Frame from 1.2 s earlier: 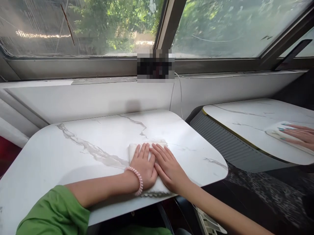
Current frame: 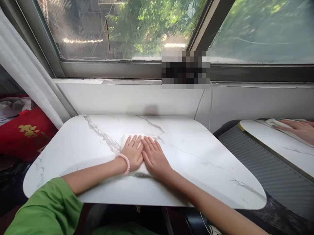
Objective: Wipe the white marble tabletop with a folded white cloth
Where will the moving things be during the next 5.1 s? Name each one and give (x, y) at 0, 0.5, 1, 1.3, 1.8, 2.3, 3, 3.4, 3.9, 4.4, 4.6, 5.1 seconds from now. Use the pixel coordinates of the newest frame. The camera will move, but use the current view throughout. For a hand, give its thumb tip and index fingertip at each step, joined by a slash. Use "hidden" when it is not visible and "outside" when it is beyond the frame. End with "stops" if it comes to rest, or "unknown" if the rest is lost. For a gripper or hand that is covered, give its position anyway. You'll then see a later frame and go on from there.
folded white cloth: (141, 155) (133, 177) (112, 126) (112, 124) (111, 144) (90, 176) (96, 125) (89, 143) (52, 191) (73, 137) (83, 125) (76, 136)
left hand: (143, 154)/(145, 141) (138, 176)/(140, 156) (113, 124)/(115, 119) (112, 121)/(115, 117) (109, 144)/(112, 135) (89, 172)/(91, 155) (95, 120)/(97, 115) (86, 139)/(89, 131) (49, 185)/(52, 167) (74, 132)/(78, 125) (81, 122)/(85, 117) (75, 131)/(79, 125)
right hand: (144, 152)/(141, 140) (137, 173)/(131, 153) (114, 122)/(113, 117) (114, 121)/(113, 116) (110, 143)/(111, 134) (89, 172)/(93, 153) (95, 122)/(97, 116) (86, 142)/(88, 132) (47, 192)/(48, 172) (72, 137)/(74, 127) (80, 125)/(82, 117) (73, 136)/(77, 127)

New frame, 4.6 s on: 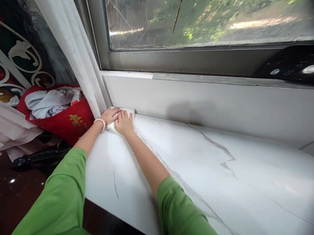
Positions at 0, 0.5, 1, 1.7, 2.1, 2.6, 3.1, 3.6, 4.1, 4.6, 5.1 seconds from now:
folded white cloth: (119, 121) (113, 132) (98, 178) (146, 125) (141, 137) (141, 202) (168, 132) (175, 142) (225, 234) (209, 153) (205, 139)
left hand: (118, 117)/(121, 112) (112, 127)/(116, 121) (93, 174)/(100, 157) (146, 119)/(148, 114) (142, 132)/(143, 125) (136, 192)/(145, 172) (169, 128)/(171, 121) (177, 137)/(177, 127) outside/(250, 210) (219, 154)/(220, 139) (212, 138)/(211, 126)
right hand: (117, 120)/(119, 112) (111, 132)/(114, 122) (92, 185)/(96, 160) (147, 123)/(146, 115) (142, 136)/(142, 126) (141, 211)/(136, 178) (167, 133)/(167, 122) (178, 143)/(174, 130) outside/(249, 216) (220, 151)/(216, 137) (218, 136)/(209, 125)

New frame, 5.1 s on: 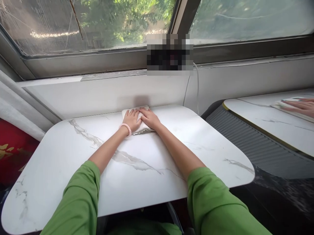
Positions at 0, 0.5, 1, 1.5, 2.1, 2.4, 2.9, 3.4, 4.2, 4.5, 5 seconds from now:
folded white cloth: (138, 121) (165, 163) (178, 153) (163, 117) (185, 136) (227, 166) (208, 141) (182, 115) (195, 131) (219, 166) (194, 143)
left hand: (140, 118)/(138, 111) (176, 162)/(168, 144) (186, 154)/(181, 138) (167, 115)/(166, 108) (192, 134)/(185, 123) (243, 167)/(230, 147) (217, 141)/(209, 127) (186, 112)/(183, 106) (201, 130)/(196, 119) (231, 165)/(221, 145) (200, 138)/(197, 128)
right hand: (143, 116)/(138, 110) (173, 158)/(165, 142) (185, 150)/(176, 135) (169, 114)/(163, 107) (191, 132)/(182, 122) (236, 163)/(226, 145) (214, 137)/(203, 125) (187, 111)/(180, 105) (202, 128)/(192, 118) (229, 161)/(219, 143) (202, 138)/(193, 126)

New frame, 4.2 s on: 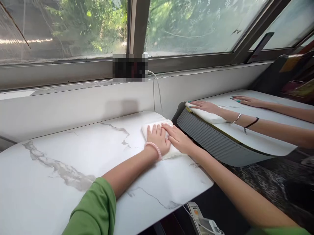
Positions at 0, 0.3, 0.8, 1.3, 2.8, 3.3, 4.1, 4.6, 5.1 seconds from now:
folded white cloth: (164, 139) (185, 175) (163, 152) (133, 124) (126, 161) (110, 131) (113, 161) (114, 202) (88, 146)
left hand: (168, 138)/(163, 127) (193, 174)/(184, 153) (167, 148)/(164, 137) (133, 119)/(133, 115) (129, 156)/(129, 143) (109, 126)/(112, 120) (113, 158)/(114, 145) (119, 196)/(119, 173) (85, 142)/(90, 134)
right hand: (169, 136)/(160, 126) (192, 168)/(181, 152) (169, 146)/(161, 135) (136, 119)/(132, 114) (132, 155)/(127, 142) (113, 125)/(111, 120) (116, 157)/(114, 144) (121, 194)/(114, 172) (89, 142)/(89, 133)

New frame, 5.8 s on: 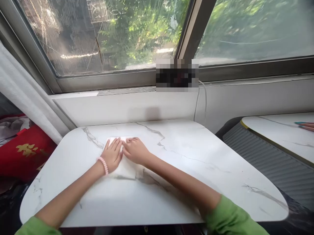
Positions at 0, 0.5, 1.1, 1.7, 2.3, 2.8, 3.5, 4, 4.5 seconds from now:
folded white cloth: (124, 157) (111, 196) (102, 135) (78, 173) (65, 170) (86, 137) (66, 179) (65, 190) (95, 139)
left hand: (121, 152)/(122, 142) (108, 187)/(112, 168) (101, 130)/(103, 126) (76, 168)/(81, 156) (62, 166)/(66, 155) (86, 133)/(88, 127) (63, 176)/(68, 161) (61, 185)/(68, 168) (94, 135)/(96, 129)
right hand: (124, 148)/(123, 146) (113, 204)/(108, 174) (102, 132)/(103, 127) (75, 174)/(79, 156) (62, 170)/(64, 156) (86, 135)/(87, 128) (62, 182)/(65, 164) (61, 194)/(63, 171) (93, 138)/(94, 130)

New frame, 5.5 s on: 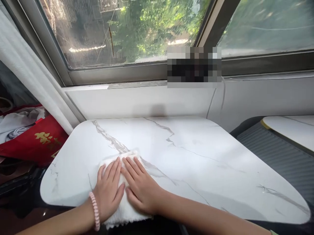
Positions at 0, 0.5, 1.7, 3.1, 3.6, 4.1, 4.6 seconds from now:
folded white cloth: (123, 189) (140, 130) (178, 179) (224, 179) (237, 181) (209, 129) (218, 141)
left hand: (121, 184)/(124, 162) (140, 126)/(141, 120) (185, 174)/(181, 155) (237, 179)/(221, 157) (255, 185)/(241, 165) (213, 126)/(208, 118) (228, 142)/(220, 129)
right hand: (127, 190)/(118, 169) (143, 126)/(140, 121) (183, 173)/(176, 156) (234, 173)/(222, 153) (246, 173)/(233, 153) (212, 124)/(205, 117) (226, 139)/(218, 127)

